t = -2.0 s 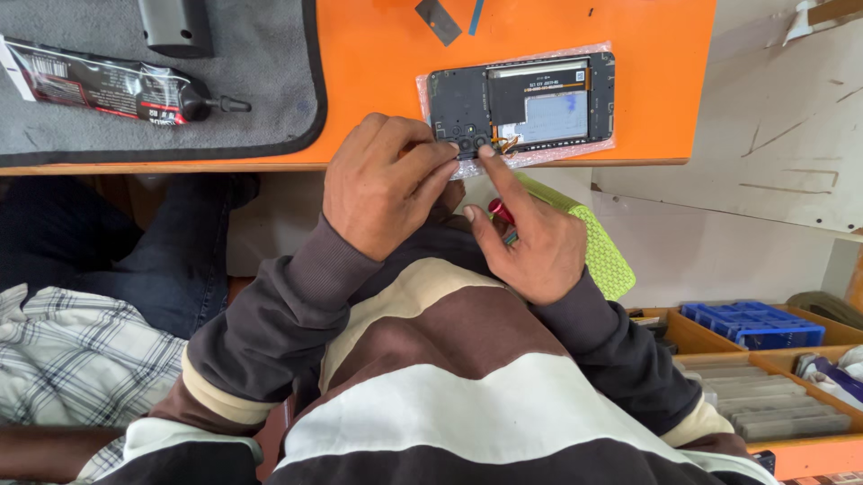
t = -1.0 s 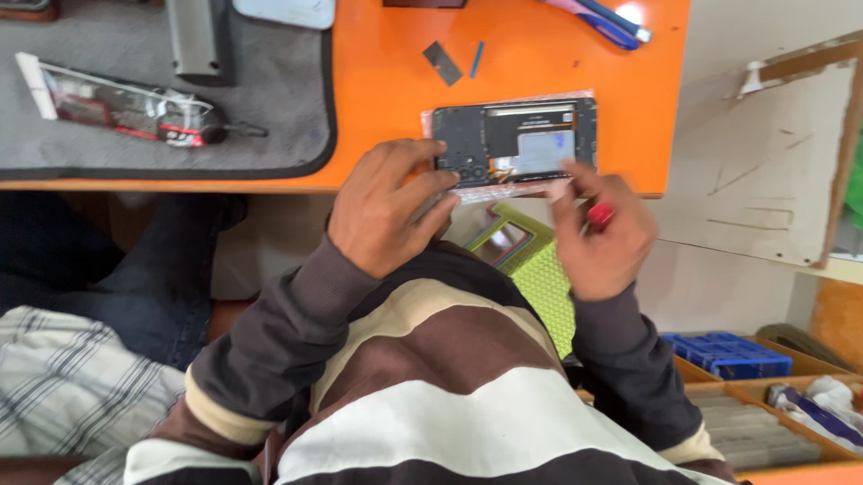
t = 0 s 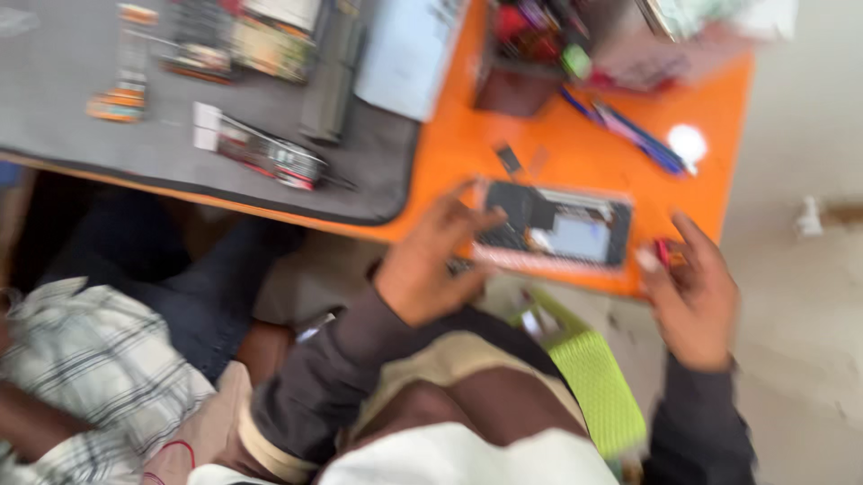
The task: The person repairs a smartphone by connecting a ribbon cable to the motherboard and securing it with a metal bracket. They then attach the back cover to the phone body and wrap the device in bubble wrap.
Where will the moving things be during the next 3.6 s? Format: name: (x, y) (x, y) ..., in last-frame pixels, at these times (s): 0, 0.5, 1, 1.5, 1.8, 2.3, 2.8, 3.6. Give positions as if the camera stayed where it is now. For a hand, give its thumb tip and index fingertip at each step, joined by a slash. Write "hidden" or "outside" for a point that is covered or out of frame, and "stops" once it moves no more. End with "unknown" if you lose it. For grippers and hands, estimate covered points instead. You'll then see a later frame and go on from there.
red precision screwdriver: (665, 253) (662, 192) (564, 170) (572, 170) stops
light blue phone back cover: (409, 54) (409, 54) (409, 54) (409, 54) (409, 54) (435, 78) (427, 85) (415, 163)
left hand: (485, 274)/(497, 216) (403, 216)/(397, 185) (467, 175)/(476, 153) (466, 247)/(487, 176) (552, 251)/(557, 185) (467, 133)/(456, 97) (449, 113)/(448, 108) (421, 268)/(403, 271)
right hand: (646, 262)/(673, 223) (659, 206)/(653, 179) (564, 170)/(563, 139) (617, 257)/(624, 235) (621, 258)/(628, 231) (549, 276)/(558, 258) (555, 271)/(561, 262) (567, 283)/(569, 272)

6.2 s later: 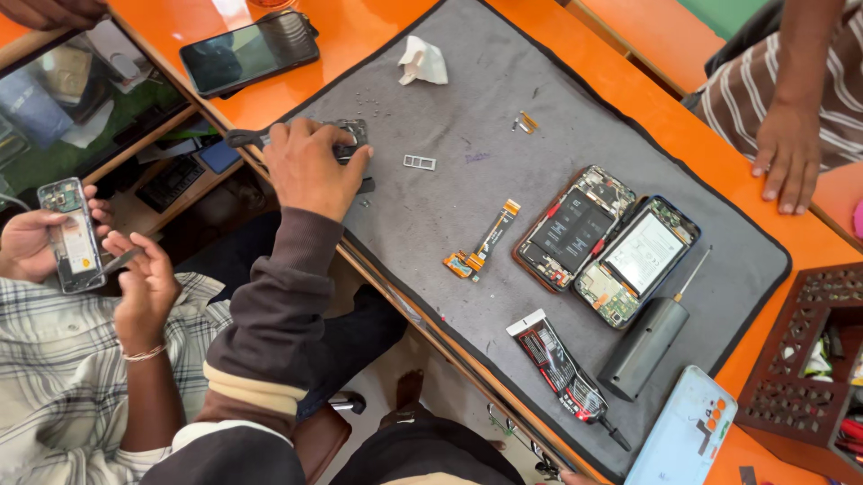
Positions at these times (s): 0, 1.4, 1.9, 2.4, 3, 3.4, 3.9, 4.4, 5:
light blue phone back cover: (685, 434) (685, 434) (685, 434) (685, 434) (685, 434) (685, 434) (685, 434) (685, 434) (647, 468)
small metal bracket: (522, 123) (580, 189) outside outside outside outside outside outside outside
left hand: (372, 147)/(353, 134) (578, 207)/(573, 210) outside outside outside outside outside outside (650, 465)/(672, 387)

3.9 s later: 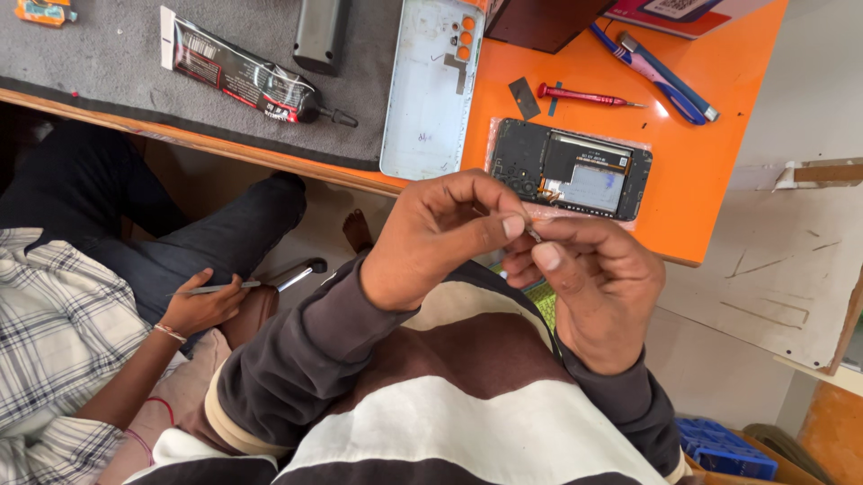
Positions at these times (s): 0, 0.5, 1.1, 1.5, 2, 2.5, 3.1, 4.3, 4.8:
light blue phone back cover: (431, 86) (431, 86) (443, 70) (411, 63) (460, 161) (464, 179) (456, 177) (426, 166) (494, 238)
small metal bracket: (531, 232) (522, 233) (531, 246) (531, 232) (530, 164) (541, 162) (536, 165) (581, 214) (648, 213)
left hand: (511, 226)/(517, 223) (507, 242)/(504, 223) (451, 73)/outside (405, 40)/outside (417, 175)/(468, 23) (446, 206)/(491, 67) (454, 188)/(486, 72) (408, 145)/(400, 112) (466, 237)/(477, 212)
right hand: (547, 249)/(544, 225) (532, 255)/(534, 238) (546, 262)/(549, 246) (548, 248)/(549, 233) (532, 182)/(557, 169) (537, 176)/(562, 180) (529, 179)/(555, 178) (612, 225)/(619, 219) (657, 212)/(663, 200)

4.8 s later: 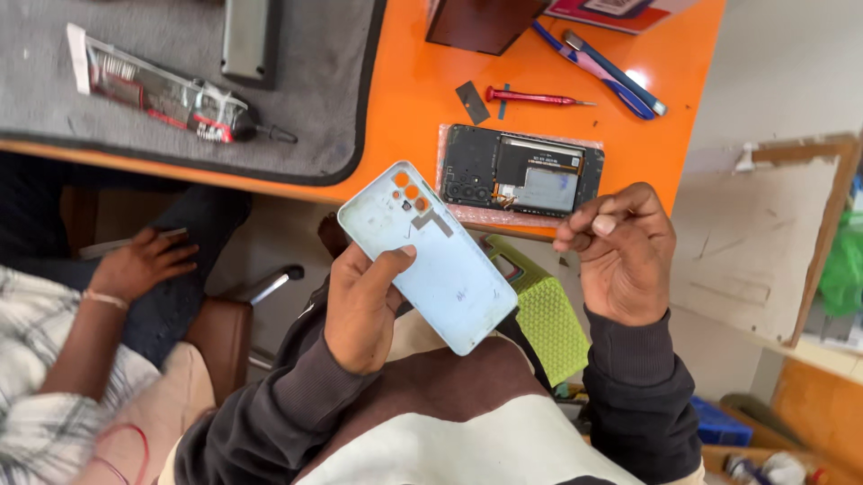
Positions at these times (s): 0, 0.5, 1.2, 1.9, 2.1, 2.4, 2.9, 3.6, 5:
light blue phone back cover: (427, 257) (448, 252) (454, 238) (473, 241) (477, 234) (496, 232) stops
small metal bracket: (593, 220) (488, 195) (491, 190) hidden hidden hidden hidden hidden hidden
left hand: (405, 252)/(418, 223) (433, 266)/(424, 241) (446, 251)/(436, 224) (436, 263)/(446, 208) (449, 269)/(431, 204) (499, 275)/(434, 186) (523, 270)/(441, 188) (510, 262)/(426, 195) (516, 260)/(434, 192)
right hand: (602, 219)/(608, 206) (500, 203)/(500, 186) (500, 195)/(500, 181) (494, 207)/(498, 194) (495, 207)/(498, 195) (499, 205)/(498, 193) (501, 205)/(493, 190) (496, 212)/(481, 201) (493, 213)/(496, 192)

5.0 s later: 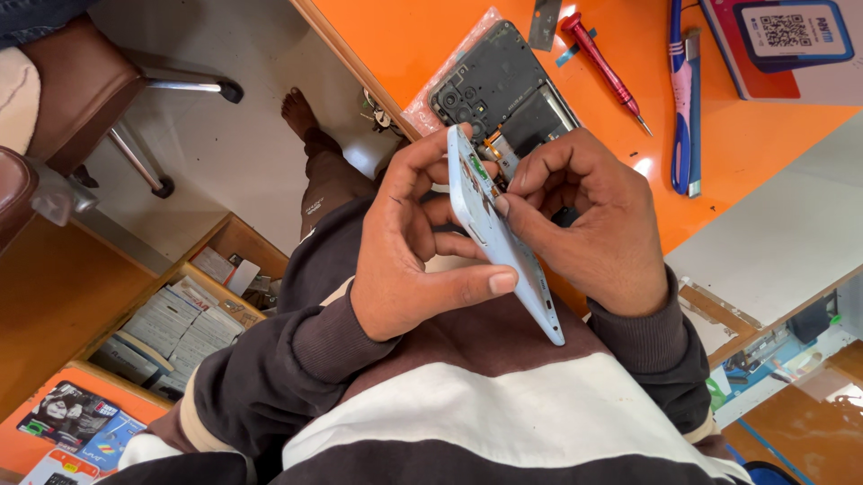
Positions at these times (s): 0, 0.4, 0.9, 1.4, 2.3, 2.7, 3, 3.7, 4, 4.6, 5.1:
small metal bracket: hidden hidden (573, 184) (567, 186) (542, 215) (534, 198) (530, 199) (506, 192) (503, 193) stops
left hand: (504, 276)/(460, 129) (503, 275)/(460, 129) (493, 269)/(454, 126) (488, 265)/(453, 127) (490, 264)/(453, 128) (490, 266)/(454, 126) (491, 267)/(454, 126) (492, 274)/(458, 125) stops
right hand: (506, 205)/(528, 182) (516, 204)/(533, 179) (588, 184)/(586, 149) (581, 198)/(586, 142) (553, 205)/(555, 186) (548, 209)/(548, 182) (542, 213)/(541, 189) (519, 202)/(520, 182) (514, 202)/(518, 184) (515, 208)/(519, 190) (515, 210)/(514, 193)

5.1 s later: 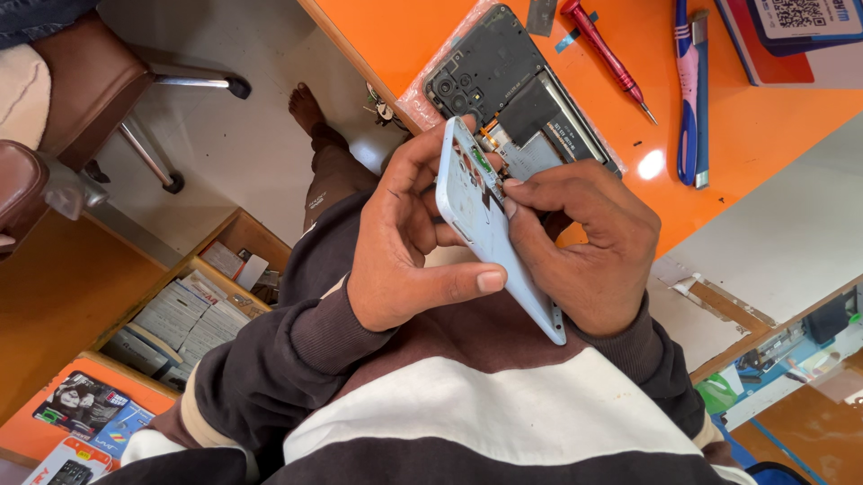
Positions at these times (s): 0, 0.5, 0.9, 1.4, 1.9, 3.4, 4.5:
small metal bracket: (503, 193) (507, 193) (505, 185) (509, 182) (495, 187) (500, 191) (506, 175)
left hand: (495, 274)/(460, 121) (497, 275)/(465, 118) (492, 269)/(460, 113) (485, 256)/(459, 108) (498, 255)/(460, 112) (487, 246)/(457, 114) (489, 249)/(459, 113)
right hand: (519, 208)/(518, 190) (524, 207)/(519, 189) (519, 201)/(518, 176) (530, 199)/(519, 169) (505, 197)/(508, 175) (523, 203)/(513, 182) (515, 193)/(520, 168)

